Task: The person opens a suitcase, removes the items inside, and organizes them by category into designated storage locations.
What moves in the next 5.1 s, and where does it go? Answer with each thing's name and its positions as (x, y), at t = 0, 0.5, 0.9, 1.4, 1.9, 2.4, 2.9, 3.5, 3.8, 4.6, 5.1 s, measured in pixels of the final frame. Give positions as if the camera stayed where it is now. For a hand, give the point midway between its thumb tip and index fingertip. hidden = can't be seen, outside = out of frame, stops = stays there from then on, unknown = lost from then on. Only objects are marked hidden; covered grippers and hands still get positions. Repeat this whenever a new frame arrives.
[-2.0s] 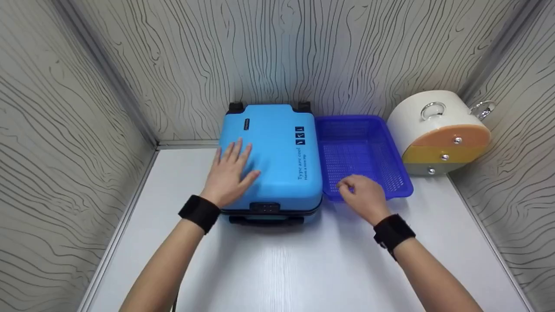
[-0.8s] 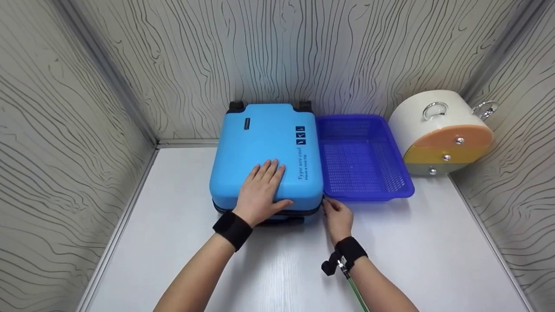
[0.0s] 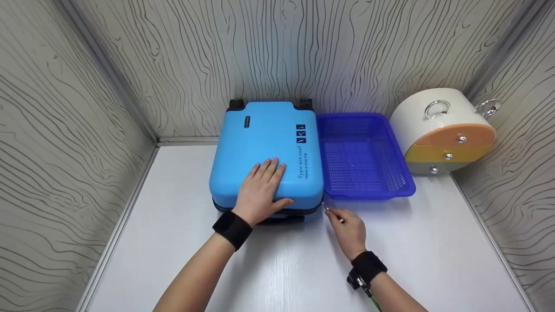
right hand: (333, 219) (326, 227) (317, 232) (304, 232) (283, 233) (324, 206) (299, 194) stops

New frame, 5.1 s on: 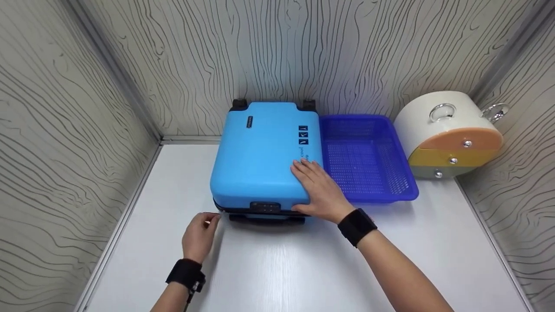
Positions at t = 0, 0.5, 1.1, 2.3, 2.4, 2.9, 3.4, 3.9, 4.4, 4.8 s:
blue hard-shell suitcase: (269, 159) (269, 159) (269, 159) (266, 160) (266, 161) (264, 165) (252, 170) (249, 170) (253, 163) (255, 158)
left hand: (227, 223) (215, 212) (214, 193) (250, 192) (249, 193) (249, 200) (253, 215) (260, 219) (284, 202) (295, 189)

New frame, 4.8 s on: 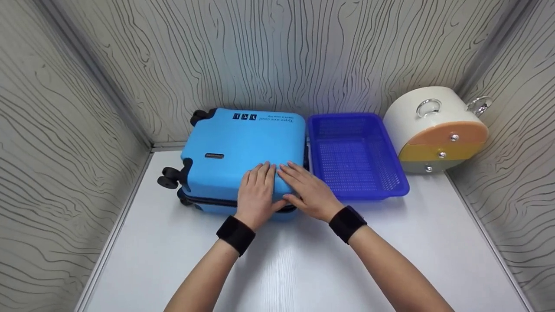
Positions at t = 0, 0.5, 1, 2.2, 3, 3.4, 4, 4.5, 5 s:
left hand: (287, 191) (232, 183) (236, 179) (291, 213) (275, 211) (258, 212) (234, 213) (209, 212) (198, 202)
right hand: (288, 190) (299, 182) stops

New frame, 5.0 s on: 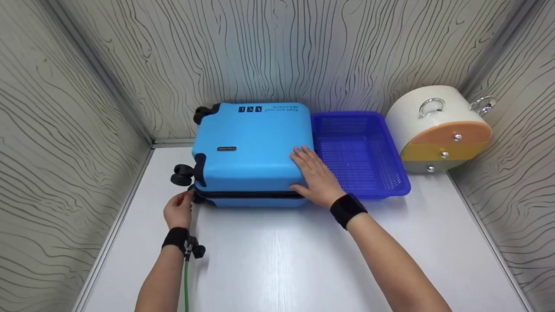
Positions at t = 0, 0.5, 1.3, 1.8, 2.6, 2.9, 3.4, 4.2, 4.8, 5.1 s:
blue hard-shell suitcase: (252, 153) (252, 153) (250, 154) (244, 161) (244, 164) (244, 165) (245, 165) (248, 162) (257, 156) (259, 154)
left hand: (198, 199) (166, 182) (239, 173) (244, 188) (258, 193) (268, 194) (218, 162) (193, 162) (212, 170) (217, 172)
right hand: (297, 178) (296, 178) (297, 177) (307, 165) (299, 165) (300, 159) (289, 176) (274, 195) (306, 164) (310, 160)

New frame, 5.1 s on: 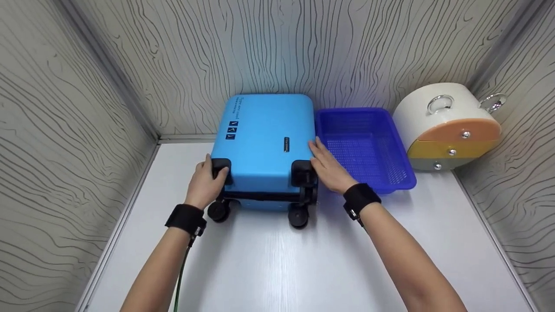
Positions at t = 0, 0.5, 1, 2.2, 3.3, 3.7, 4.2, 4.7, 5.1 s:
left hand: (224, 168) (277, 208) (323, 214) (313, 214) (297, 216) (277, 213) (248, 214) (217, 212) (213, 193)
right hand: (317, 157) (304, 162) (304, 162) (284, 176) (285, 177) unknown

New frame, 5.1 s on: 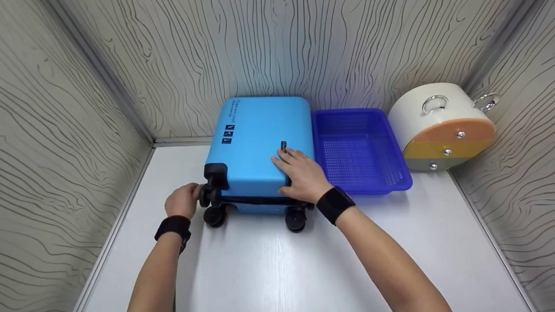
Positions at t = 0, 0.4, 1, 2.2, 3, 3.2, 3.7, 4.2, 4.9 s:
blue hard-shell suitcase: (262, 153) (262, 153) (262, 153) (263, 149) (250, 146) (245, 148) (227, 151) (218, 157) (217, 162)
left hand: (210, 197) (213, 188) (204, 168) (264, 190) (227, 175) (215, 171) (181, 169) (159, 182) (166, 198)

